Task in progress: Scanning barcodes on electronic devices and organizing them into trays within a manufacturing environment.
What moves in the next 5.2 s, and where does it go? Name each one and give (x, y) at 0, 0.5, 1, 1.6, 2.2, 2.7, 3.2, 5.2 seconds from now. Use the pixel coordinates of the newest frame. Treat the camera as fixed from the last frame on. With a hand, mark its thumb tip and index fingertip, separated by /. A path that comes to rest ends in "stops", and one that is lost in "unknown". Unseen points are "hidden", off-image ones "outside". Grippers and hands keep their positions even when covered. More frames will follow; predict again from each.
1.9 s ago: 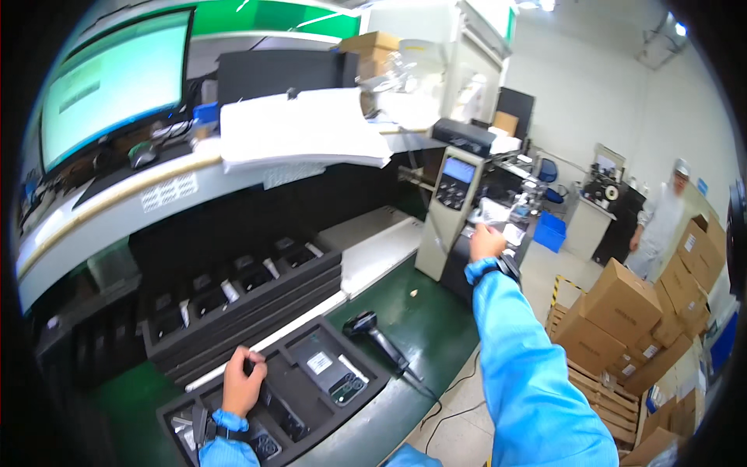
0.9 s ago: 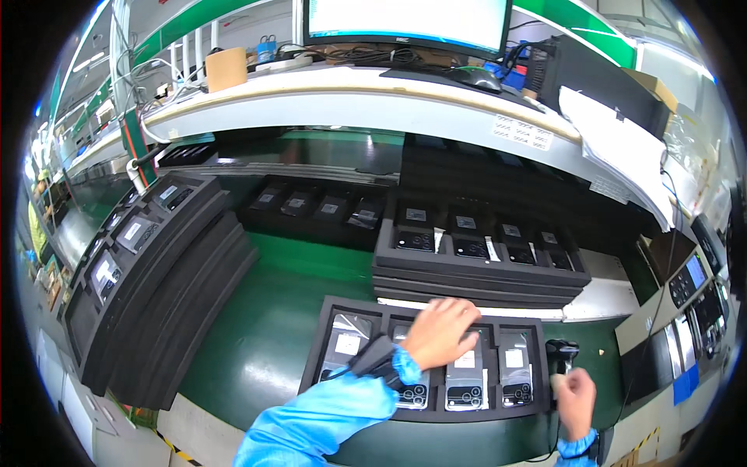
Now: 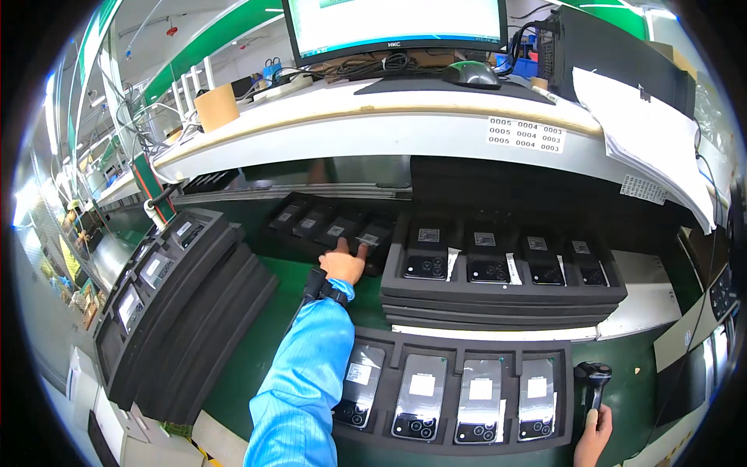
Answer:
black handheld barcode scanner: (593, 389) (592, 386) (592, 382) (593, 384) (465, 417) (452, 419) (588, 395) (604, 395)
black foam tray of four phones: (330, 230) (316, 231) (258, 214) (152, 289) (136, 290) stops
dark smartphone with white sticker: (420, 397) (420, 397) (420, 397) (420, 397) (420, 397) (420, 397) (420, 397) (407, 408)
left hand: (363, 248)/(343, 250) (313, 252)/(314, 244) (179, 227)/(207, 214) (100, 343)/(105, 327) (310, 392)/(315, 385) (438, 356)/(439, 348) (449, 383)/(440, 356) (431, 361)/(434, 339)
right hand: (593, 411)/(596, 406) (593, 408)/(594, 402) (593, 402)/(596, 397) (585, 404)/(593, 390) (457, 425)/(449, 427) (434, 433)/(433, 428) (572, 412)/(579, 399) (654, 369)/(673, 351)

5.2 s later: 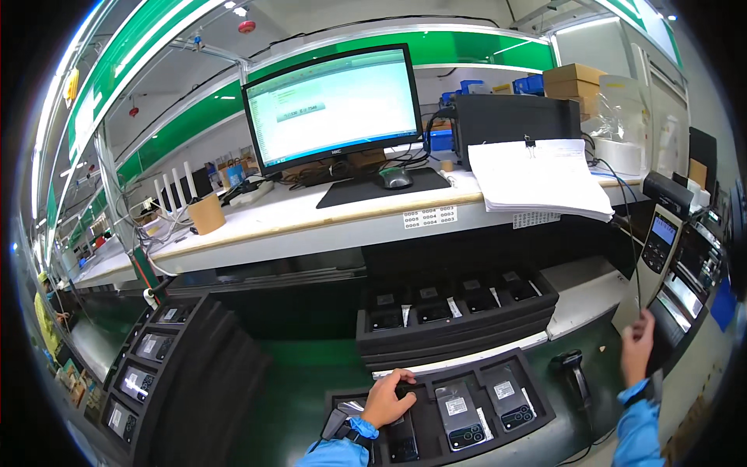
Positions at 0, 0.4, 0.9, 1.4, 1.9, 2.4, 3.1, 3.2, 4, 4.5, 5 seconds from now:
black handheld barcode scanner: (574, 375) (574, 375) (574, 375) (574, 375) (574, 375) (574, 375) (532, 378) (466, 407) (555, 386) (582, 371) (585, 370)
dark smartphone with white sticker: (347, 417) (347, 417) (347, 417) (347, 417) (347, 417) (347, 417) (347, 417) (347, 417) (347, 417) (347, 417) (334, 441)
small white printed label: hidden (693, 277) (681, 279) (680, 279) (617, 350) (418, 431) (430, 435) stops
left hand: (411, 396)/(409, 378) (414, 397)/(414, 382) (398, 396)/(400, 384) (398, 396)/(398, 388) (403, 397)/(405, 388) (414, 395)/(410, 394) (349, 385)/(352, 386) (346, 385)/(349, 386) (373, 410)/(361, 387) (377, 414)/(367, 385) (358, 400)/(358, 395)
right hand: (620, 340)/(633, 318) (682, 287)/(681, 283) (670, 283)/(666, 282) (666, 273)/(662, 276) (601, 361)/(598, 367) (428, 447)/(442, 453) (527, 380)/(525, 371) (470, 408)/(461, 408) (552, 400)/(555, 388) (586, 380)/(590, 374) (584, 374)/(589, 369)

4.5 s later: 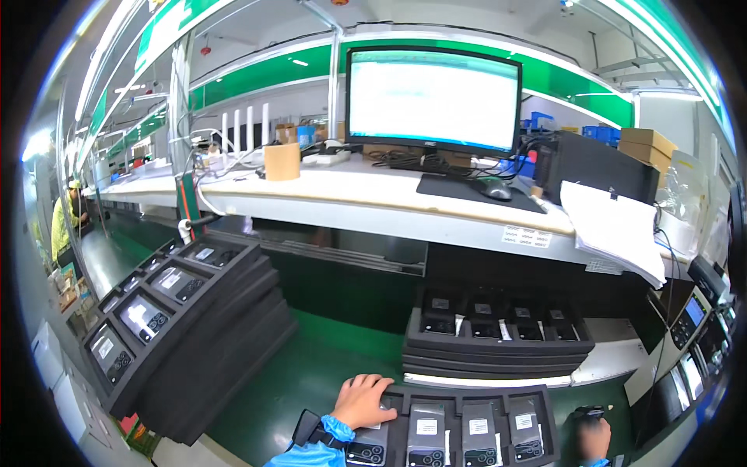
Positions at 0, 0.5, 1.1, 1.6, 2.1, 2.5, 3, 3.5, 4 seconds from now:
dark smartphone with white sticker: (369, 439) (362, 433) (351, 435) (352, 436) (353, 433) (367, 422) (346, 437) stops
small white printed label: hidden hidden hidden hidden hidden (691, 353) (664, 375) (628, 396) (367, 447)
left hand: (392, 412)/(390, 381) (379, 394)/(380, 388) (381, 386)/(378, 388) (382, 386)/(379, 389) (383, 386)/(384, 388) (362, 381)/(365, 387) (376, 382)/(375, 387) (384, 382)/(382, 386) (382, 378)/(383, 383)
right hand: (585, 431)/(589, 426) (584, 426)/(589, 422) (586, 419)/(591, 418) (586, 420)/(590, 419) (589, 425)/(593, 421) (583, 418)/(607, 404) unknown

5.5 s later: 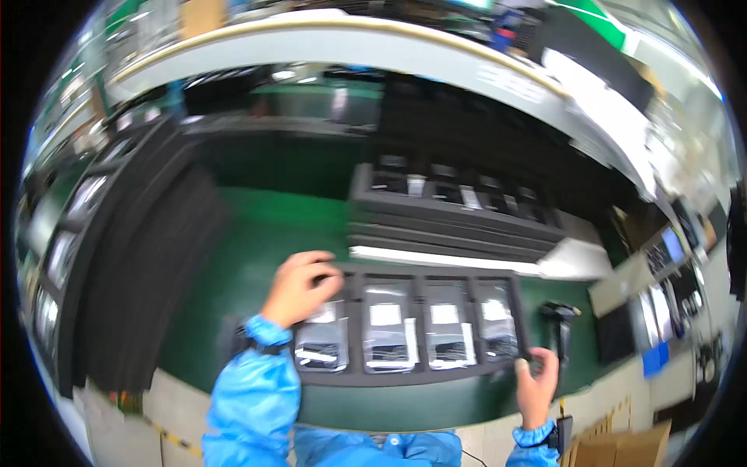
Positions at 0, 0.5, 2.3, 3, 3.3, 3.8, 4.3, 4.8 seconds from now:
black foam tray of four phones: (418, 325) (411, 325) (454, 192) (457, 181) stops
black foam tray of four phones: (79, 224) (79, 224) (79, 224) (75, 234) (73, 231) (81, 216) (83, 236) (232, 389)
left hand: (333, 284)/(333, 278) (253, 343)/(238, 314) (330, 194)/(326, 182) unknown
right hand: (521, 364)/(532, 353) (511, 348)/(502, 342) (559, 233)/(552, 229) (548, 207)/(544, 195) (564, 208)/(558, 198) (578, 214)/(573, 207) (535, 207)/(528, 203) (415, 243)/(356, 268)

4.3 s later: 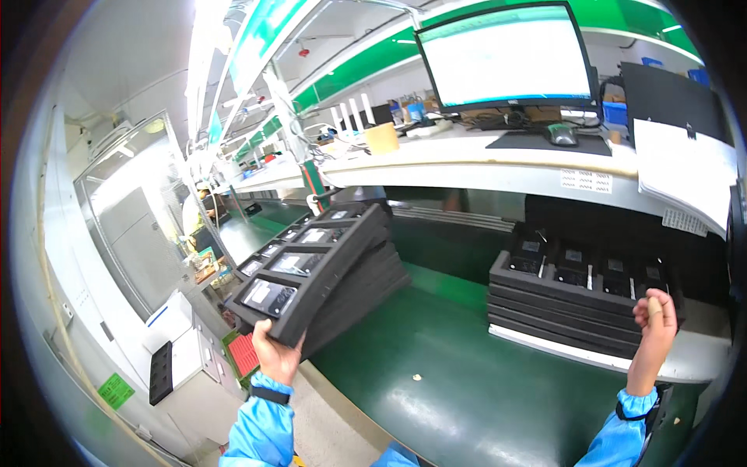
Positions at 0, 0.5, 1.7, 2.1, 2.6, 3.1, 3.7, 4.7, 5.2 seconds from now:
black handheld barcode scanner: (643, 435) (643, 435) (643, 435) (641, 437) (589, 426) (638, 421) (639, 415) (638, 411) (637, 409)
black foam tray of four phones: (306, 257) (367, 378) (495, 388) stops
dark smartphone with white sticker: (342, 215) (342, 215) (342, 215) (342, 215) (342, 215) (342, 215) hidden (549, 418) (546, 420)
left hand: (267, 320)/(276, 307) (241, 440)/(264, 415) (415, 337)/(416, 319) (578, 387)/(587, 377) (584, 393)/(591, 384) (584, 409)/(593, 398) (591, 411)/(596, 394) (594, 390)/(612, 349) (594, 389)/(612, 352)
right hand: (653, 298)/(648, 295) (544, 326)/(494, 336) (605, 426)/(624, 407) (636, 434)/(667, 404) (578, 436)/(624, 397) (632, 427)/(661, 396) (634, 422)/(660, 396) stops

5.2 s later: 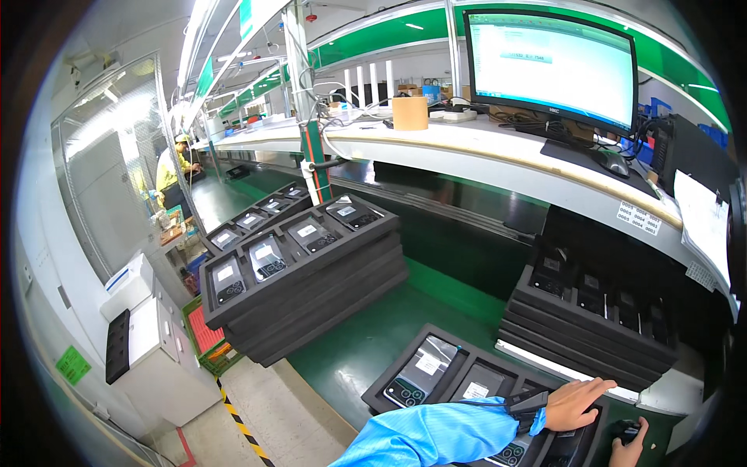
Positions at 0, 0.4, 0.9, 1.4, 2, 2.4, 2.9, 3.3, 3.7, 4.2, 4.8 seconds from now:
black handheld barcode scanner: (624, 433) (624, 433) (628, 438) (622, 446) (622, 446) (622, 446) (622, 446) (613, 451) (543, 448) (622, 449) (623, 442)
left hand: (590, 413)/(610, 380) (590, 415)/(610, 383) (591, 417)/(611, 385) (579, 412)/(597, 388) (578, 411)/(587, 396) (589, 415)/(588, 403) (579, 423)/(589, 405) (539, 401)/(543, 393) (541, 397)/(547, 389) (527, 422)/(548, 398) (531, 413)/(544, 400)

